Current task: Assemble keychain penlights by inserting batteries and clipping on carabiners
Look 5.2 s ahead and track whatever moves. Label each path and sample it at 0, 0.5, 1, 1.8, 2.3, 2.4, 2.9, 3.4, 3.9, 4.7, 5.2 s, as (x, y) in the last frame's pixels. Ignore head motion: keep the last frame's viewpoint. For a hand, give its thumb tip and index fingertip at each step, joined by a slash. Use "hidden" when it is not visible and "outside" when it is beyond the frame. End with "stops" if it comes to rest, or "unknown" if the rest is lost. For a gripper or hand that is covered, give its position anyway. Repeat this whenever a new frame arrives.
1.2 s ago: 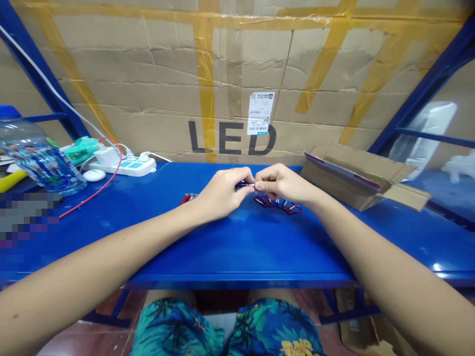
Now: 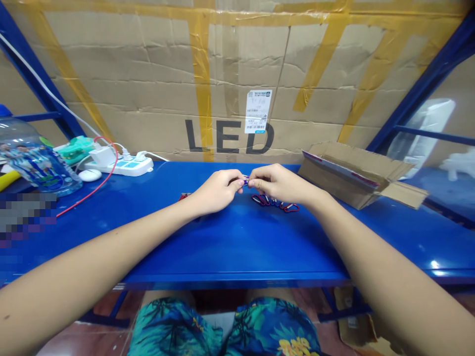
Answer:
blue keychain penlight: (243, 182) (237, 176) stops
small metal carabiner: (258, 200) (256, 197) (248, 181) (246, 178) (247, 179) (247, 178) (246, 178) (245, 178) hidden hidden hidden
left hand: (245, 179)/(244, 190) (241, 176)/(245, 180) (242, 177)/(244, 180) (241, 179)/(242, 183) (245, 179)/(243, 179) (243, 178)/(242, 172) (243, 177)/(240, 181) (240, 179)/(237, 183) (240, 179)/(238, 183) (238, 179)/(240, 175) (236, 181)/(240, 172)
right hand: (249, 182)/(254, 191) (258, 201)/(258, 202) (247, 176)/(249, 181) (244, 174)/(249, 178) (248, 177)/(251, 181) (249, 177)/(252, 180) (250, 176)/(248, 179) (252, 177)/(247, 180) (249, 179)/(245, 182) (245, 181)/(245, 175) (246, 183)/(248, 185)

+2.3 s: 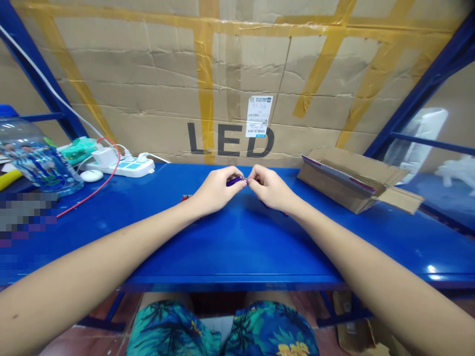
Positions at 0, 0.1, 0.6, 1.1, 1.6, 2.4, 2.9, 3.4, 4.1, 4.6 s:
left hand: (246, 182)/(244, 182) (244, 181)/(243, 175) (245, 181)/(241, 184) (241, 182)/(238, 186) (242, 182)/(239, 186) (239, 183)/(241, 178) (237, 184)/(242, 176) (241, 188)/(250, 169) (225, 148)/(243, 162) (224, 147)/(241, 163)
right hand: (249, 181)/(252, 184) (250, 181)/(253, 184) (251, 179)/(249, 183) (253, 181)/(248, 183) (250, 182)/(246, 185) (246, 184)/(246, 178) (247, 187)/(249, 189) (246, 188)/(246, 197) (247, 184)/(249, 192) (247, 183)/(252, 192)

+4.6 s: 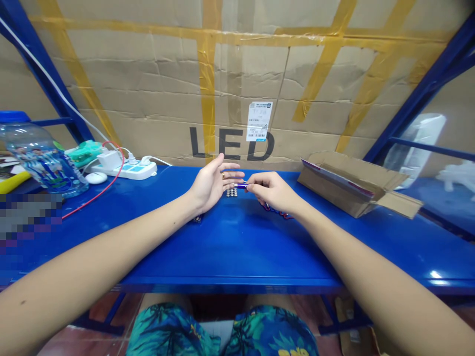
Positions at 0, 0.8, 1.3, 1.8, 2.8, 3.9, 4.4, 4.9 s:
blue keychain penlight: (243, 186) (242, 186) (242, 186) (243, 187) (246, 186) (233, 170) (232, 178) (232, 179)
left hand: (225, 151)/(241, 166) (226, 152)/(241, 168) (227, 152)/(241, 168) (227, 152)/(241, 168) (226, 152)/(241, 169) (226, 170)/(229, 170) (226, 176)/(229, 177) (222, 172)/(226, 174)
right hand: (247, 186)/(252, 195) (247, 188)/(250, 195) (248, 187)/(252, 195) (249, 187)/(253, 195) (249, 186)/(255, 194) (240, 171)/(235, 172) (242, 175)/(238, 180) unknown

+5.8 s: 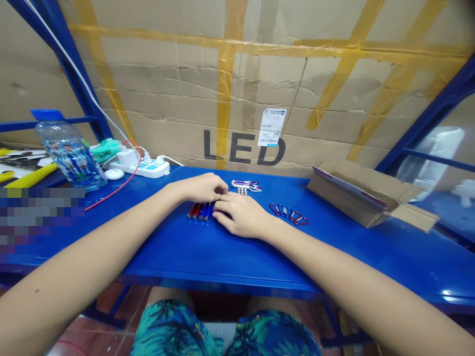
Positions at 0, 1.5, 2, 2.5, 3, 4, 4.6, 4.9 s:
blue keychain penlight: (214, 208) (267, 189) (266, 189) (258, 192) (272, 185) (264, 191) (258, 203) (258, 205)
silver penlight end cap: hidden (219, 203) (225, 205) (233, 207) hidden hidden hidden hidden
silver button battery: (239, 198) (239, 198) (239, 198) (239, 198) (239, 200) (241, 205) (249, 199) hidden
silver button battery: (247, 198) (247, 198) (247, 198) (247, 198) (247, 198) (251, 209) stops
left hand: (221, 198)/(223, 203) (217, 203)/(222, 208) (230, 205)/(236, 211) (243, 194)/(243, 196) (245, 197)/(246, 201) (244, 203)/(244, 207) (247, 201)/(249, 202) (260, 203)/(260, 207)
right hand: (215, 214)/(216, 215) (270, 194)/(268, 191) (269, 195)/(265, 191) (264, 196)/(258, 192) (276, 196)/(272, 191) (259, 198)/(268, 203) (263, 210)/(259, 212) (263, 210)/(264, 213)

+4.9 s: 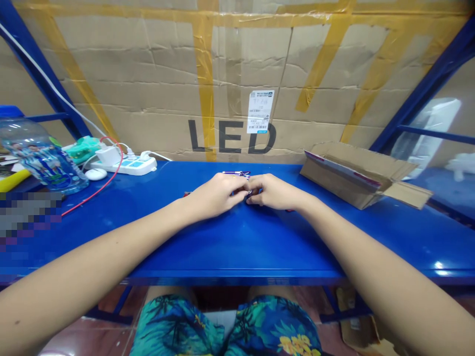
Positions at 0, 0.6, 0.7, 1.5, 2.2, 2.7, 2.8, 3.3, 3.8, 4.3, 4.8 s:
blue keychain penlight: (249, 196) (249, 196) (249, 196) (251, 195) (248, 196) (252, 193) (252, 193) (250, 195) (235, 184) (213, 161) (230, 175)
silver penlight end cap: hidden hidden hidden hidden hidden hidden hidden hidden hidden (218, 199) (252, 164)
left hand: (247, 193)/(248, 196) (243, 196)/(249, 198) (243, 195)/(249, 197) (234, 194)/(236, 198) (244, 190)/(250, 194) (241, 201)/(240, 202) (241, 203)/(240, 204) (247, 191)/(249, 193) (240, 185)/(243, 186) (216, 148)/(214, 148) (237, 174)/(237, 166)
right hand: (252, 200)/(253, 203) (253, 200)/(251, 204) (253, 200)/(249, 204) (253, 200)/(243, 202) (249, 202)/(247, 204) (253, 200)/(249, 203) (253, 201)/(249, 203) (250, 202)/(251, 204) (235, 194)/(239, 199) (218, 199)/(222, 203) (250, 161)/(253, 166)

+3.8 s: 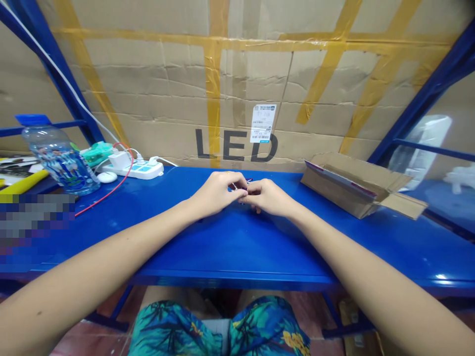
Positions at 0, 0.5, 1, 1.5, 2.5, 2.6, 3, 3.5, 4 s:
blue keychain penlight: (239, 190) (219, 169) (234, 182) (240, 184) (243, 193) (244, 194) (244, 192) (244, 198) (246, 196)
silver penlight end cap: hidden (223, 204) (255, 172) (246, 182) (248, 194) (249, 194) (248, 192) (249, 198) (250, 196)
left hand: (244, 192)/(247, 192) (222, 157)/(221, 156) (241, 181)/(241, 174) (245, 188)/(244, 185) (246, 193)/(245, 197) (246, 193)/(246, 197) (246, 189)/(246, 195) (250, 198)/(245, 201) (246, 196)/(245, 199)
right hand: (239, 200)/(243, 205) (222, 203)/(226, 208) (254, 169)/(256, 174) (246, 182)/(248, 183) (248, 196)/(257, 204) (247, 196)/(254, 203) (252, 195)/(256, 203) (249, 198)/(258, 205) (251, 198)/(260, 205)

